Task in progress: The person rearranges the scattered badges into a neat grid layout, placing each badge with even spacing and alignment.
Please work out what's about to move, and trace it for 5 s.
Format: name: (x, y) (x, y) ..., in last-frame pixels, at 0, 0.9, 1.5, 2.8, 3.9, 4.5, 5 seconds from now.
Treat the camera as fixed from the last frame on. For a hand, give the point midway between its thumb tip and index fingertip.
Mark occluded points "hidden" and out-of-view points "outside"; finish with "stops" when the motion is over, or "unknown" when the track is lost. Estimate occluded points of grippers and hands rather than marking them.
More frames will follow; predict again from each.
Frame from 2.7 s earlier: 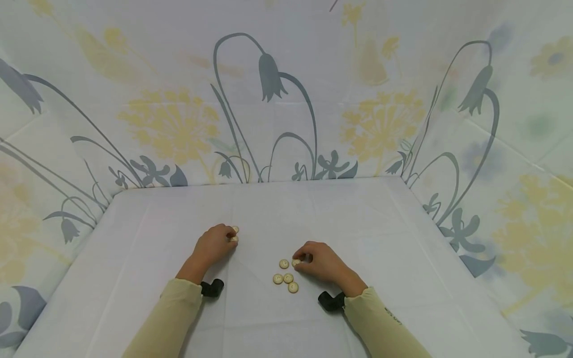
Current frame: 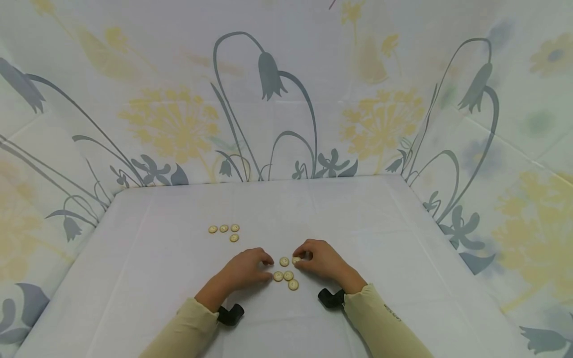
round cream badge: (278, 276) (279, 276) (278, 275) (268, 266) (253, 259) (243, 255) (234, 251)
left hand: (275, 270) (282, 276) (282, 276) (273, 266) (258, 259) (248, 254) (239, 250)

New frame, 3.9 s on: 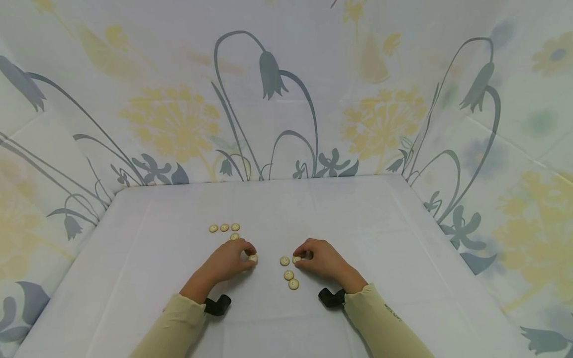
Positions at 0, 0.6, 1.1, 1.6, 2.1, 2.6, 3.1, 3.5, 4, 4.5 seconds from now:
round cream badge: (253, 259) (243, 254) (234, 250) (228, 246) (224, 242) stops
left hand: (258, 259) (249, 254) (240, 249) (233, 246) (230, 242) (228, 239) (228, 238) (229, 237) (229, 238) (234, 238)

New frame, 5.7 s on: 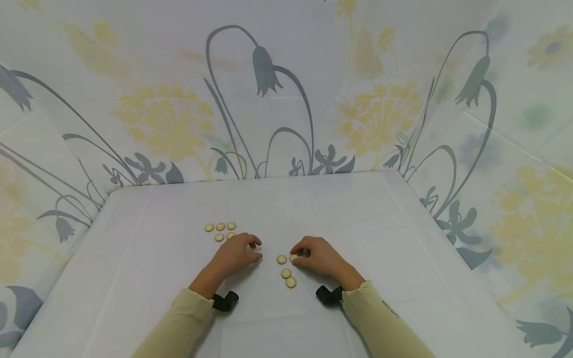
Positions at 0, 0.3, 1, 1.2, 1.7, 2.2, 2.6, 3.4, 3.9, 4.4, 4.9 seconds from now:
round cream badge: (281, 259) (281, 259) (281, 259) (281, 259) (281, 259) (282, 259) (281, 258) (277, 257) (265, 252) (252, 248) (242, 245)
left hand: (264, 251) (270, 254) (281, 256) (282, 257) (285, 261) (286, 259) (285, 259) (281, 256) (271, 251) (258, 248) (247, 244)

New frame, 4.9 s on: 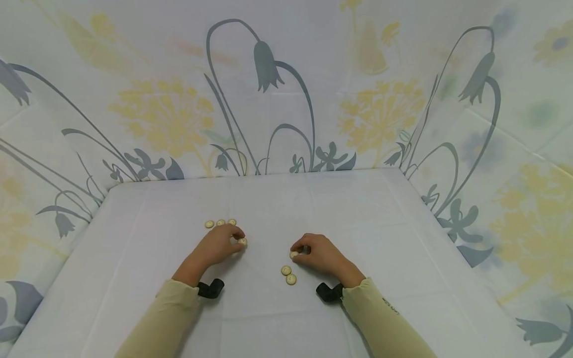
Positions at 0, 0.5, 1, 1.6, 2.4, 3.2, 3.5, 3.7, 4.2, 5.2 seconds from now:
round cream badge: (243, 242) (228, 239) (218, 236) (211, 236) stops
left hand: (247, 241) (234, 238) (223, 237) (216, 237) (213, 236) (213, 234) (214, 233) (216, 234) (225, 234) (247, 247)

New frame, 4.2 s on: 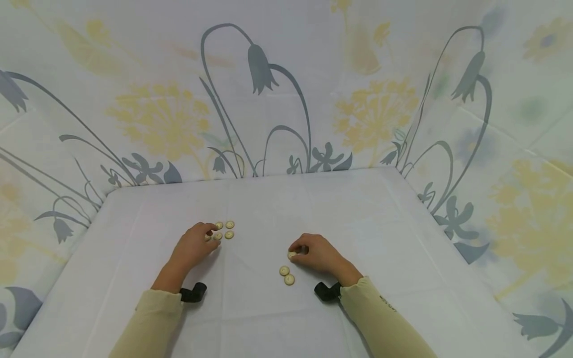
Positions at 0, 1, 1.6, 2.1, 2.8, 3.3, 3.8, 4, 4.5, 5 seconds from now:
round cream badge: (284, 271) (284, 271) (284, 271) (284, 271) (284, 271) (284, 270) (284, 271) (283, 269) (277, 265) (265, 260)
left hand: (223, 236) (245, 248) (260, 254) (273, 262) (287, 268) (290, 270) (289, 271) (287, 269) (282, 265) (272, 259)

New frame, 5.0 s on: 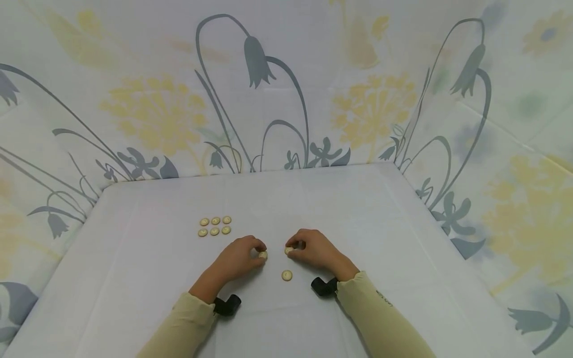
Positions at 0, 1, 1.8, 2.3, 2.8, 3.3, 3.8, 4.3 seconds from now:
round cream badge: (262, 256) (243, 251) (227, 245) (219, 242) (207, 242) (202, 242) stops
left hand: (268, 255) (248, 251) (233, 245) (224, 241) (213, 241) (208, 243) stops

